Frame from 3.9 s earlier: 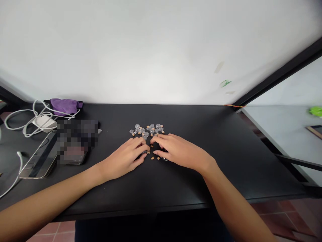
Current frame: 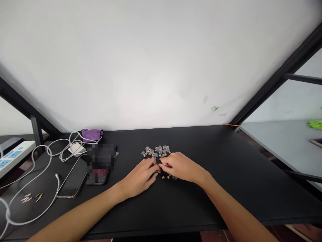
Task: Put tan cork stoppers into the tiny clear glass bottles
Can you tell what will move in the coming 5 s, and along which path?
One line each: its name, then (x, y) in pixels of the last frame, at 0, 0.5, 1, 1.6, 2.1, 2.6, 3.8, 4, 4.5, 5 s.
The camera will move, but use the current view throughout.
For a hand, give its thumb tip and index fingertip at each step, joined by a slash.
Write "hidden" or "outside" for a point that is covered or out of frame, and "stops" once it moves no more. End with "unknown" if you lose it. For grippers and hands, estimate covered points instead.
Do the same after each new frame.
tan cork stopper: (159, 163) (156, 161) (152, 160) (164, 141) (163, 140) hidden hidden hidden hidden hidden
left hand: (156, 174)/(159, 174) (156, 174)/(161, 172) (156, 174)/(161, 172) (153, 170)/(159, 169) (136, 147)/(140, 148) (141, 141)/(147, 141) (156, 148)/(159, 144) stops
right hand: (163, 164)/(173, 169) (158, 162)/(170, 167) (153, 161)/(163, 171) (164, 140)/(172, 150) (164, 140)/(172, 149) (162, 139)/(160, 144) (163, 138)/(157, 143) (164, 137)/(157, 143) (166, 135)/(160, 144) (166, 135)/(161, 144)

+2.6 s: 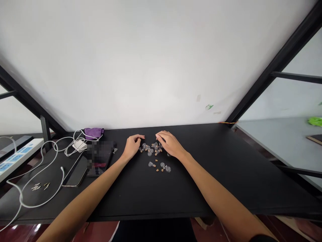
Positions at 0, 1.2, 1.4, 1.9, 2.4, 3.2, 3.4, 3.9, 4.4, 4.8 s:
left hand: (139, 139)/(145, 139) (152, 144)/(156, 141) (151, 143)/(155, 140) (152, 143)/(154, 139) (153, 143)/(155, 140) (153, 144)/(155, 139) (151, 141)/(152, 135) (158, 168)/(156, 171) (159, 169)/(169, 167) (161, 171)/(164, 169)
right hand: (157, 136)/(156, 140) (158, 135)/(153, 140) (159, 134)/(153, 140) (161, 132)/(156, 141) (161, 132)/(157, 141) (160, 134)/(157, 141) (159, 138)/(159, 141) (156, 163)/(156, 161) (157, 150)/(158, 150) (157, 144)/(157, 143)

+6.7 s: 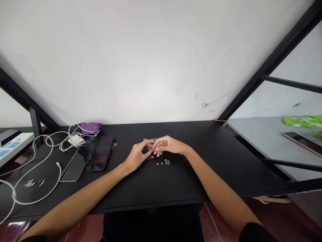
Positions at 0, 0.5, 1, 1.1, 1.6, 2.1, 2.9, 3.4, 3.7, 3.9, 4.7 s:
tiny clear glass bottle: (150, 147) (151, 148) (151, 147) (151, 147) (150, 147) (151, 147) (159, 151) (159, 151) (159, 151) (159, 151) hidden
tiny round clear glass bottle: (168, 163) (168, 163) (168, 163) (168, 163) (168, 163) (168, 163) (168, 163) (168, 161) (167, 161) (167, 161) (156, 148)
left hand: (153, 150)/(155, 143) (154, 150)/(155, 144) (154, 150)/(156, 145) (154, 150)/(156, 145) (153, 150)/(155, 142) (153, 151)/(155, 144) (155, 154)/(158, 153) (155, 154)/(157, 154) (155, 154)/(157, 154) (155, 154)/(157, 154) (158, 155)/(157, 153)
right hand: (156, 150)/(152, 149) (156, 150)/(154, 150) (156, 151)/(155, 150) (156, 151)/(156, 150) (156, 151)/(152, 150) (155, 150)/(153, 151) (164, 160)/(165, 158) (164, 160)/(167, 160) (166, 163)/(166, 160) (166, 163)/(167, 160) (155, 152)/(159, 150)

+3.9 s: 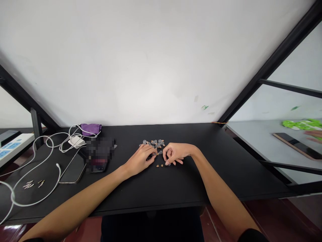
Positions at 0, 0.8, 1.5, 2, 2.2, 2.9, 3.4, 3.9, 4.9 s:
tan cork stopper: (162, 165) (162, 165) (162, 165) (162, 165) (162, 164) (159, 148) (157, 150) (157, 151) (154, 153)
tiny round clear glass bottle: (168, 163) (156, 150) (153, 150) (153, 150) (153, 150) (153, 149) (154, 150) stops
left hand: (155, 156)/(157, 156) (158, 157)/(157, 154) (154, 151)/(154, 151) (154, 151)/(154, 151) (154, 151)/(154, 151) (155, 151)/(154, 151) (156, 153)/(155, 152) (157, 154)/(155, 154) (155, 155)/(154, 147)
right hand: (166, 165)/(167, 162) (156, 154)/(159, 151) (163, 166)/(161, 160) (163, 168)/(163, 164) (163, 167)/(162, 164) (160, 150)/(162, 147) (158, 153)/(159, 150) (157, 152)/(159, 151) (157, 151)/(154, 154)

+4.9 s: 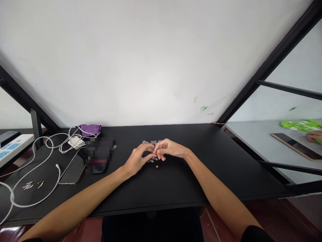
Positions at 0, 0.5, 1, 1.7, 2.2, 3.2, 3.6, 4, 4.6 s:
tan cork stopper: (157, 167) (157, 167) (157, 167) (157, 167) (157, 167) (157, 167) (157, 167) (157, 167) (156, 145)
tan cork stopper: (154, 153) (159, 149) (163, 156) (167, 164) stops
tiny round clear glass bottle: (152, 153) (158, 149) (165, 161) (163, 163) stops
left hand: (155, 156)/(154, 147) (152, 150)/(154, 146) (148, 145)/(150, 145) (147, 146)/(151, 146) (142, 140)/(143, 139) (149, 147)/(153, 145) (153, 151)/(155, 148) (152, 150)/(155, 148) (149, 144)/(151, 142)
right hand: (156, 152)/(154, 155) (159, 148)/(159, 151) (166, 162)/(166, 162) (164, 140)/(164, 143) (161, 137)/(163, 140) (161, 137)/(162, 140) (160, 144)/(163, 147) (159, 160)/(161, 159) (156, 146)/(158, 146)

